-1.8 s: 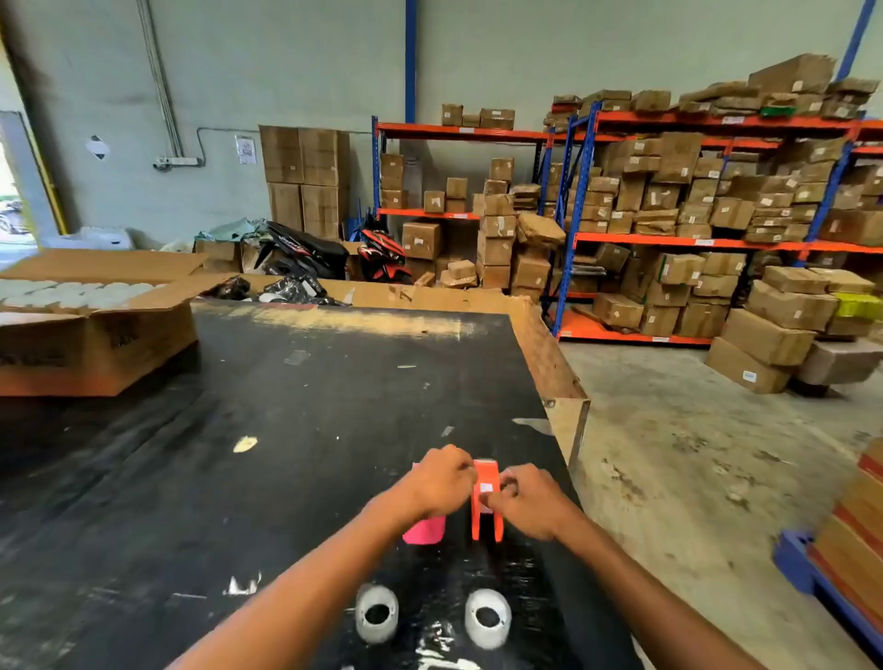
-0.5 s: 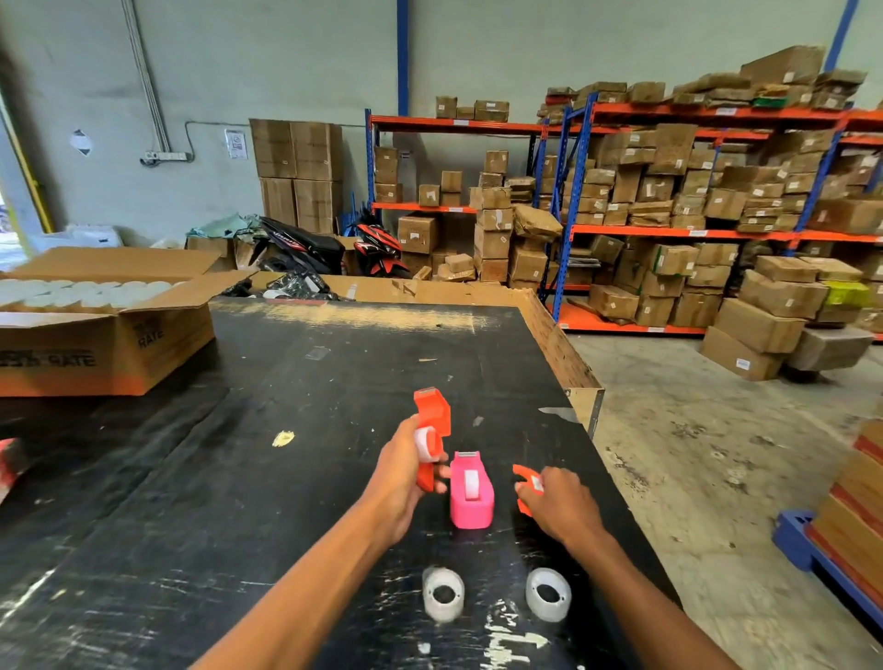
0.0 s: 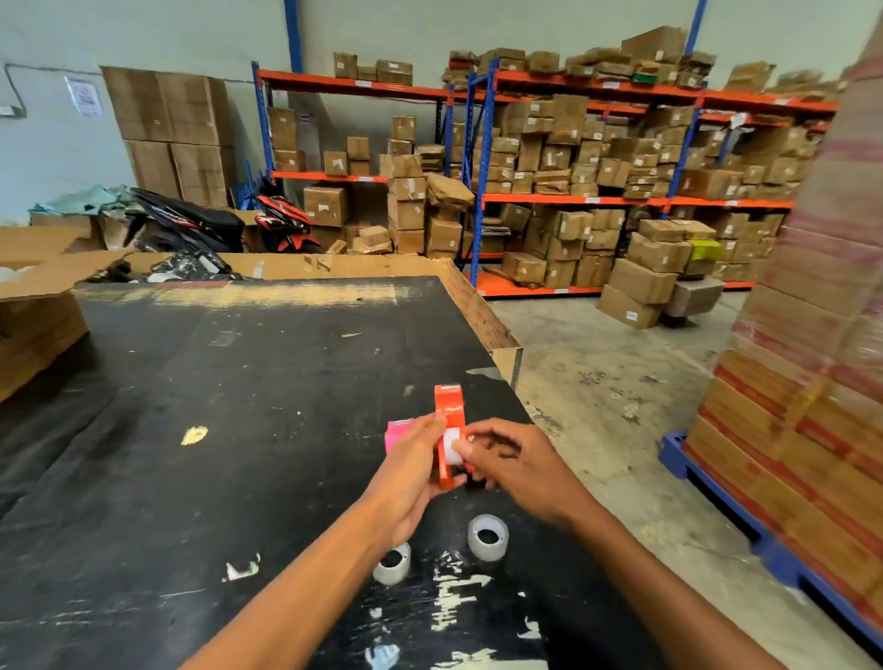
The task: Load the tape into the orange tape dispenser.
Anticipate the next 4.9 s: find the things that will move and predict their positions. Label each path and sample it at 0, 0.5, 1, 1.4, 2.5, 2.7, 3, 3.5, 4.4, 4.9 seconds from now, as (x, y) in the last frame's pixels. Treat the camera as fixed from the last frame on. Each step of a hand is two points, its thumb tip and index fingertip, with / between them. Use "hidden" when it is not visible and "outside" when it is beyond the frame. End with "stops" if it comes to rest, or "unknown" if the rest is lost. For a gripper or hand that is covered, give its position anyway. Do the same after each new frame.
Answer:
orange tape dispenser body: (450, 432) (471, 451) (422, 455) (404, 455) (400, 442) (392, 444) (371, 447) (373, 454) (380, 455) (383, 442)
orange dispenser side cover: (470, 452) (485, 462) (485, 462) (485, 462) hidden hidden (469, 451) (403, 443) (371, 461) (367, 462)
empty white tape core: (451, 446) (538, 529) stops
clear tape roll: (487, 536) (487, 536) (468, 505) (427, 462) (413, 449) (403, 447) (382, 457) (380, 462) (379, 467) (377, 455)
left hand: (450, 416)/(470, 423) (478, 437)/(489, 451) (425, 445)/(437, 453) (402, 450)/(415, 450) (396, 431)/(413, 433) (389, 435)/(409, 438) (368, 442)/(383, 442) (366, 448)/(385, 449) (362, 451)/(376, 427) (366, 427)/(376, 404)
right hand: (454, 447)/(451, 436) (526, 543)/(539, 520) (458, 522)/(458, 471) (431, 478)/(424, 445) (418, 471)/(405, 425) (411, 458)/(398, 418) (456, 439)/(463, 433) (411, 436)/(401, 423) (388, 446)/(373, 449) (393, 430)/(369, 448)

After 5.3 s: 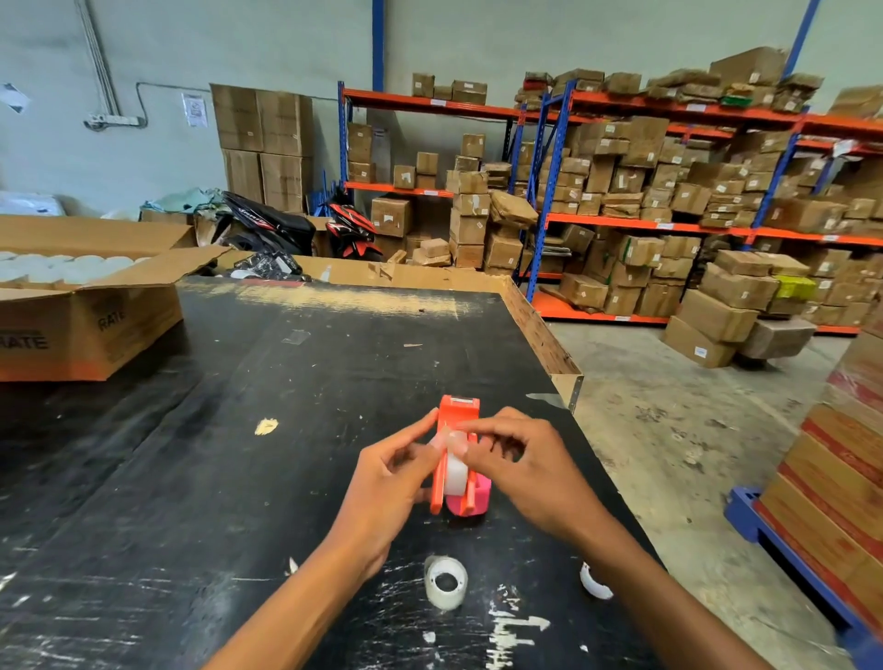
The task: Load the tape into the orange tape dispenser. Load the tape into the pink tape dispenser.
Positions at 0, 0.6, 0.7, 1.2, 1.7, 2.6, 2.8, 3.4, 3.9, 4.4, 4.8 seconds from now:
orange tape dispenser body: (455, 452) (480, 481) (481, 485) (493, 487) (548, 460) (537, 468) (514, 462) stops
orange dispenser side cover: (472, 477) (492, 488) (493, 492) (504, 491) (563, 477) (552, 484) (549, 484) (539, 483) (531, 482) stops
empty white tape core: (473, 471) (473, 471) (473, 471) (473, 471) (473, 471) (473, 471) (466, 468) (436, 470) (431, 470) (468, 459) (483, 495)
clear tape roll: (455, 470) (475, 496) (474, 507) (486, 505) (552, 464) (537, 471) (535, 470) (529, 469) stops
small clear plastic spindle: hidden hidden hidden hidden hidden hidden hidden hidden hidden (464, 459) (464, 506)
left hand: (447, 440)/(447, 408) (469, 455)/(478, 428) (483, 468)/(477, 430) (487, 479)/(478, 439) (531, 435)/(536, 460) (475, 467)/(470, 438) (444, 506)/(467, 484) (446, 511)/(431, 486) (450, 510)/(422, 491) (453, 449)/(462, 472) (464, 497)/(473, 508)
right hand: (455, 445)/(448, 432) (480, 400)/(475, 409) (480, 403)/(476, 413) (486, 411)/(483, 426) (544, 442)/(543, 470) (510, 425)/(502, 438) (476, 462)/(480, 476) (438, 482)/(441, 465) (442, 468)/(443, 455) (461, 477)/(454, 446) (478, 507)/(469, 470)

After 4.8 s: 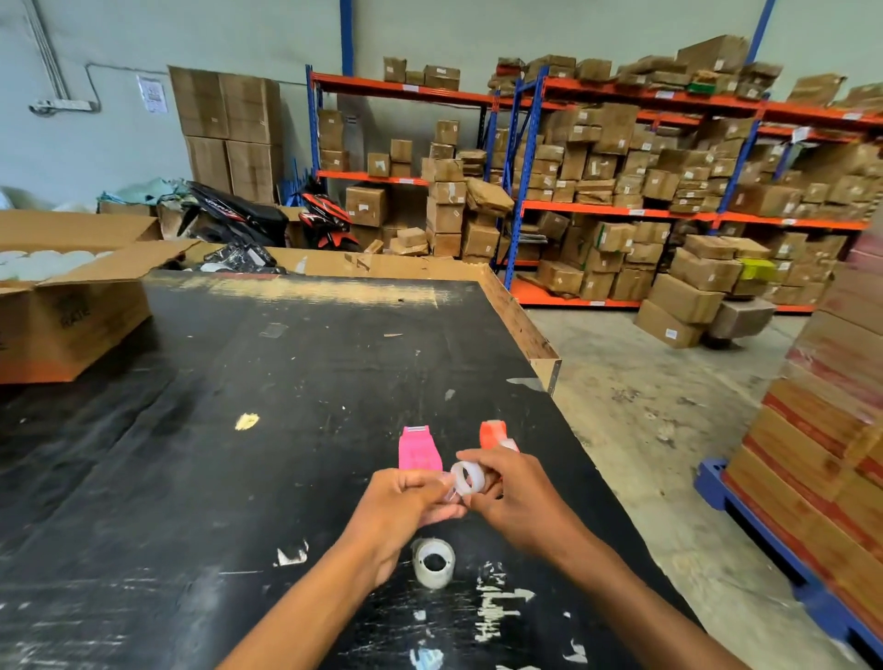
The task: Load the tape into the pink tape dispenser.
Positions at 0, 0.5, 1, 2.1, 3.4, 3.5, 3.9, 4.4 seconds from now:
empty white tape core: (468, 478) (485, 517) (502, 554) stops
clear tape roll: (433, 562) (433, 562) (409, 499) (420, 449) (420, 457) stops
small clear plastic spindle: (450, 489) (408, 504) (389, 501) hidden hidden hidden hidden hidden
left hand: (449, 481)/(458, 490) (406, 500)/(417, 488) (389, 500)/(396, 487) (393, 453)/(418, 450) (408, 456)/(416, 442) (408, 457)/(414, 442) (418, 448)/(421, 456) (420, 447)/(417, 461)
right hand: (464, 489)/(453, 454) (453, 559)/(450, 519) (407, 514)/(406, 463) (410, 459)/(416, 420) (411, 458)/(410, 435) (411, 461)/(408, 437) (425, 429)/(416, 424) (415, 419)/(410, 418)

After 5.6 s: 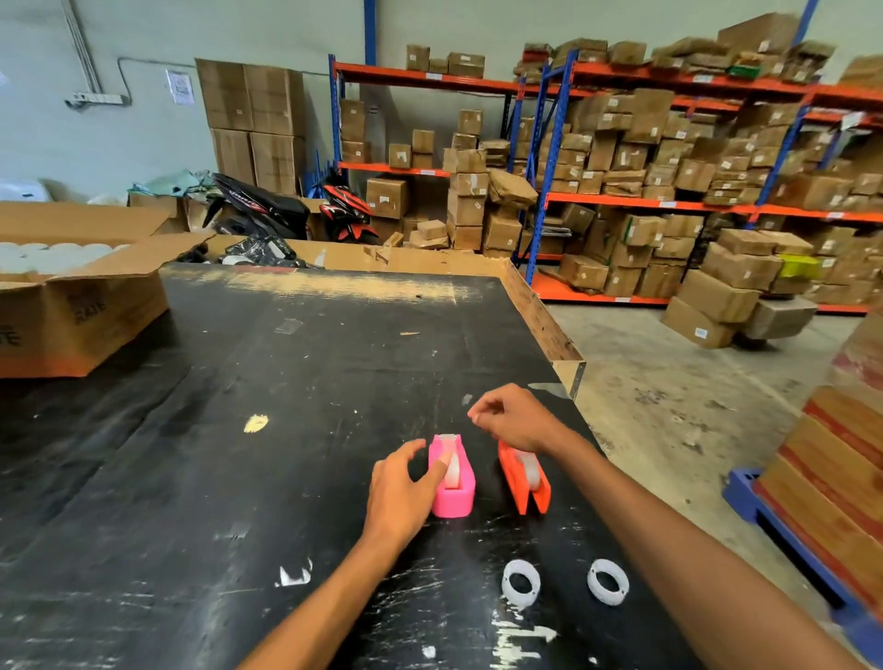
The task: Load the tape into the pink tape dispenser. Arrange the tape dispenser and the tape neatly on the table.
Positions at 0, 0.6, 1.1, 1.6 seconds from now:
empty white tape core: (607, 582) (609, 583) (400, 528) (380, 499)
empty white tape core: (520, 582) (520, 576) (327, 516) (324, 504)
left hand: (444, 453)/(429, 440) (547, 600)/(540, 552) (348, 521)/(349, 493) (339, 512)/(342, 482)
right hand: (477, 418)/(472, 423) (591, 588)/(581, 537) (387, 539)/(385, 499) (371, 507)/(372, 468)

